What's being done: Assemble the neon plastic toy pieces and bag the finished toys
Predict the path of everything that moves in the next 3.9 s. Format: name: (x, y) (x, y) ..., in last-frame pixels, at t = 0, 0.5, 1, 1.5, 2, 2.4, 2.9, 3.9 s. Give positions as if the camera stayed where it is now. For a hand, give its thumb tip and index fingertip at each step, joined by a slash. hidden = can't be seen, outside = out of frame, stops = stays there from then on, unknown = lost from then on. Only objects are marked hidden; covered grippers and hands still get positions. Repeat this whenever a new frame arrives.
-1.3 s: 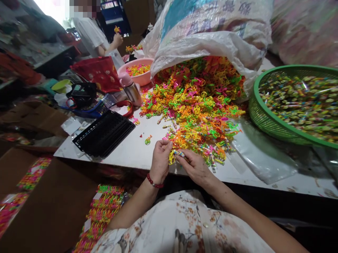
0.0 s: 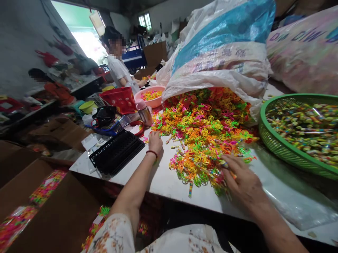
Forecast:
green and orange plastic toy piece: hidden (158, 142) (178, 165) (178, 170) (181, 177) (182, 177) (182, 177) hidden
small multicolored stick: (191, 190) (191, 190) (192, 167) (188, 175) (187, 177) (188, 177) (185, 180) hidden
left hand: (162, 139)/(162, 135) (158, 139)/(156, 142) (171, 160)/(175, 162) (177, 165)/(174, 162) (180, 167)/(179, 163) (181, 167)/(181, 165) (179, 168)/(180, 168) (151, 142)/(152, 135)
right hand: (224, 167)/(220, 156) (193, 178)/(195, 184) (187, 170)/(185, 163) (185, 181)/(182, 172) (185, 179)/(188, 185) (187, 179)/(188, 188) (185, 183)/(189, 192) (179, 154)/(178, 153)

